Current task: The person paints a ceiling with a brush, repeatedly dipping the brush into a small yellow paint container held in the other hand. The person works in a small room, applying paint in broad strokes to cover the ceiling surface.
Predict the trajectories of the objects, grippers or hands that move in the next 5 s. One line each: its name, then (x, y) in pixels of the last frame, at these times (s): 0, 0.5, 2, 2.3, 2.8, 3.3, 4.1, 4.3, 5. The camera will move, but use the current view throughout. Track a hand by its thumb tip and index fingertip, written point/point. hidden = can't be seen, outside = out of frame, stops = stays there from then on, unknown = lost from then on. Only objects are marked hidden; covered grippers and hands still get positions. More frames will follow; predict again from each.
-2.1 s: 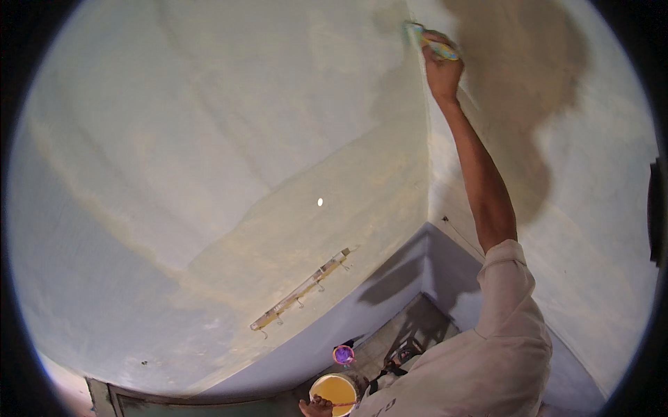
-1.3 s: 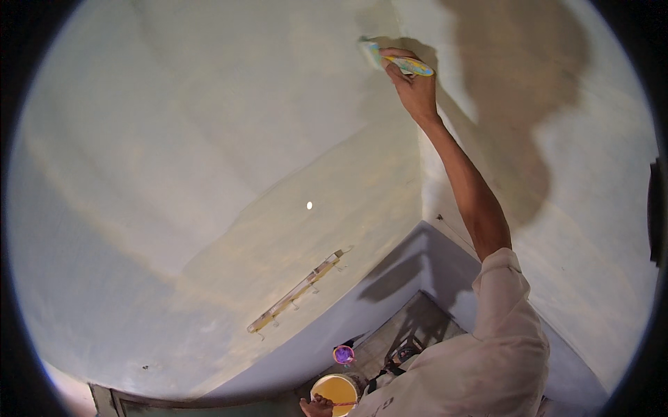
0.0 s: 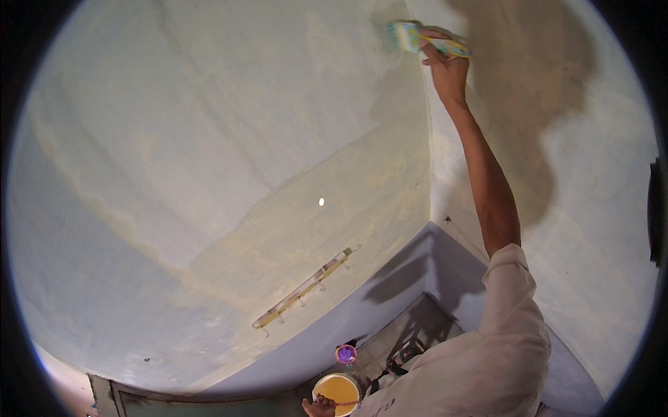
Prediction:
yellow and blue paintbrush: (426, 41) (428, 61) (424, 59) (440, 41) (418, 25) (420, 151) (318, 359) (315, 358) (308, 356)
small bucket of yellow paint: (338, 395) (340, 392) (340, 393) (338, 392) (340, 390) (340, 389) (313, 378) (309, 378) (301, 380)
left hand: (304, 397)/(318, 395) (307, 393)/(320, 392) (306, 390)/(320, 390) (306, 393)/(320, 394) (302, 392)/(321, 390) (304, 388)/(319, 387) (273, 368)/(300, 361) (265, 369)/(293, 360) (253, 377)/(282, 364)
right hand: (425, 45)/(424, 37) (425, 69)/(424, 61) (423, 65)/(425, 55) (433, 44)/(434, 36) (415, 26)/(415, 17) (424, 155)/(421, 143) (314, 368)/(312, 367) (309, 371)/(301, 367) (310, 362)/(310, 359)

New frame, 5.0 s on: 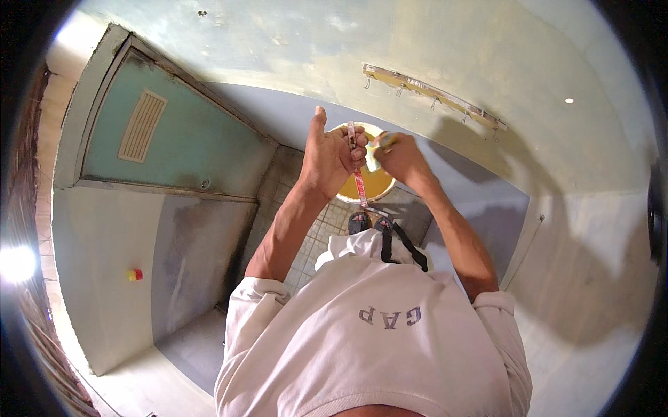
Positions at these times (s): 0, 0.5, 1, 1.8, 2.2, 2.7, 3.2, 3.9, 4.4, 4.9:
yellow and blue paintbrush: (380, 147) (409, 164) (624, 153) hidden hidden hidden hidden hidden hidden hidden
small bucket of yellow paint: (359, 163) (362, 164) (345, 182) (321, 190) (329, 193) (333, 190) (332, 193) stops
left hand: (316, 108)/(362, 128) (312, 112)/(358, 128) (308, 140)/(331, 160) (286, 155)/(307, 170) (298, 157)/(317, 175) (302, 157)/(320, 175) (302, 158)/(320, 177) stops
right hand: (376, 154)/(376, 151) (434, 169)/(416, 161) (630, 168)/(626, 153) unknown

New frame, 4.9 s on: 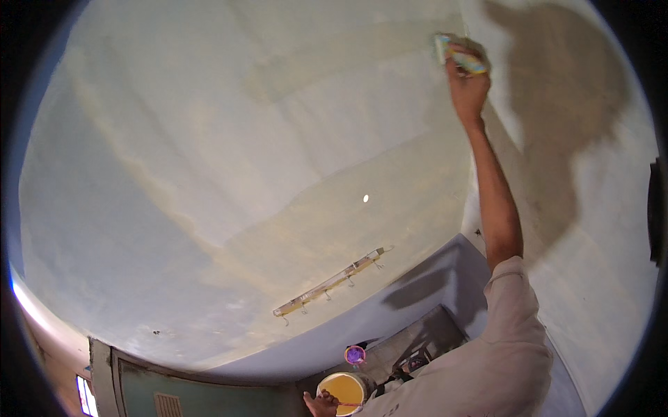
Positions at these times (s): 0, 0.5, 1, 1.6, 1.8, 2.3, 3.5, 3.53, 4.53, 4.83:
yellow and blue paintbrush: (459, 55) (442, 66) (448, 74) (450, 87) (477, 82) (409, 126) (470, 42) (474, 41) (408, 77) (429, 82)
right hand: (447, 56)/(452, 47) (439, 65)/(439, 57) (437, 76)/(440, 64) (443, 86)/(445, 77) (471, 83)/(473, 75) (409, 127)/(408, 115) (467, 42)/(466, 35) (471, 40)/(470, 33) (400, 75)/(401, 66) (414, 83)/(417, 66)

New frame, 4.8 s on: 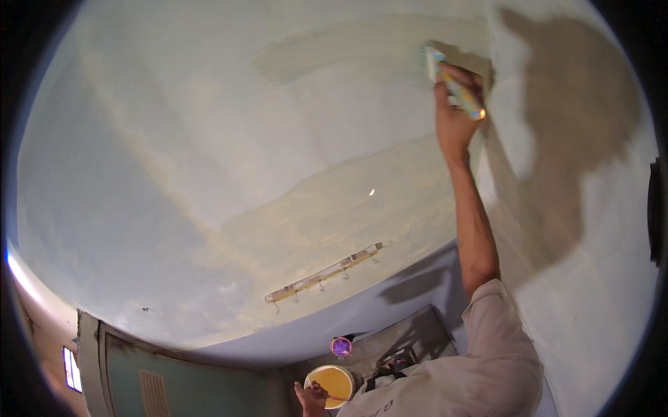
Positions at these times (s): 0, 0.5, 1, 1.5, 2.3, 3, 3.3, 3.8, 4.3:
yellow and blue paintbrush: (451, 81) (332, 107) (443, 79) (349, 77) (337, 101) (504, 45) (361, 95) (330, 321) (324, 346)
small bucket of yellow paint: (331, 387) (332, 390) (329, 391) (327, 388) (323, 386) (329, 385) (330, 382) (331, 373) (314, 365)
left hand: (292, 382)/(313, 383) (293, 387)/(313, 387) (291, 386)/(312, 386) (286, 385)/(307, 384) (286, 375)/(303, 380) (288, 378)/(307, 381) (289, 375)/(310, 378) (295, 364)/(316, 364) (274, 353)/(303, 349)
right hand: (436, 80)/(441, 64) (316, 110)/(317, 96) (435, 80)/(436, 66) (332, 81)/(336, 65) (336, 114)/(332, 97) (500, 44)/(500, 36) (357, 99)/(355, 79) (327, 325)/(327, 320) (318, 351)/(326, 350)

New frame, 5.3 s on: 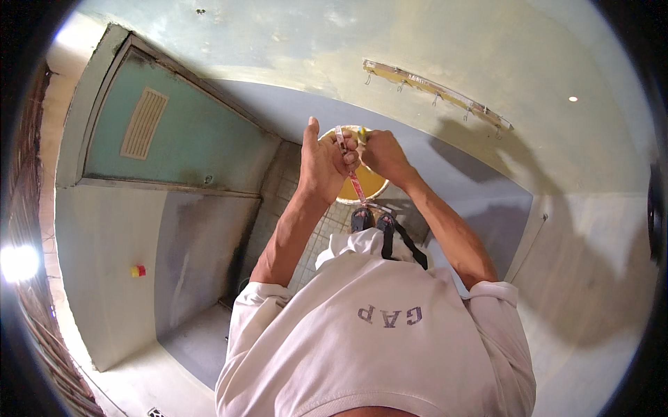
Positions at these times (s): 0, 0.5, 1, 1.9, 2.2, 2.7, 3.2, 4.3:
yellow and blue paintbrush: (362, 141) (411, 159) (612, 149) (632, 135) (577, 53) hidden (616, 106) (630, 167)
small bucket of yellow paint: (353, 165) (355, 163) (343, 181) (332, 185) (338, 187) stops
left hand: (309, 119)/(349, 134) (306, 123)/(341, 137) (304, 141)/(329, 158) (295, 148)/(318, 165) (299, 150)/(322, 166) (303, 152)/(323, 169) stops
right hand: (363, 152)/(362, 149) (431, 160)/(413, 159) (613, 153)/(618, 145) (627, 125)/(641, 127) (569, 52)/(588, 43) unknown

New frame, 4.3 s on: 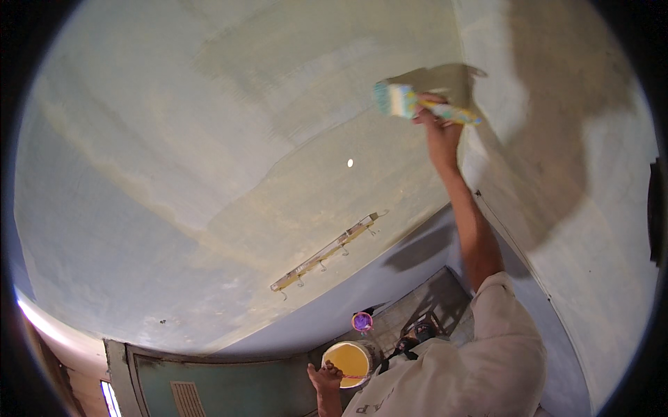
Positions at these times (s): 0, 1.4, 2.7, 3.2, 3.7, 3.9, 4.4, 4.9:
yellow and blue paintbrush: (423, 105) (355, 161) (423, 83) (464, 55) (383, 63) (423, 45) (358, 75) (455, 31)
right hand: (418, 108)/(419, 98) (360, 166)/(345, 158) (416, 84)/(416, 74) (451, 53)/(455, 46) (364, 69)/(364, 56) (417, 41)/(417, 34) (360, 78)/(351, 64) (450, 29)/(448, 21)

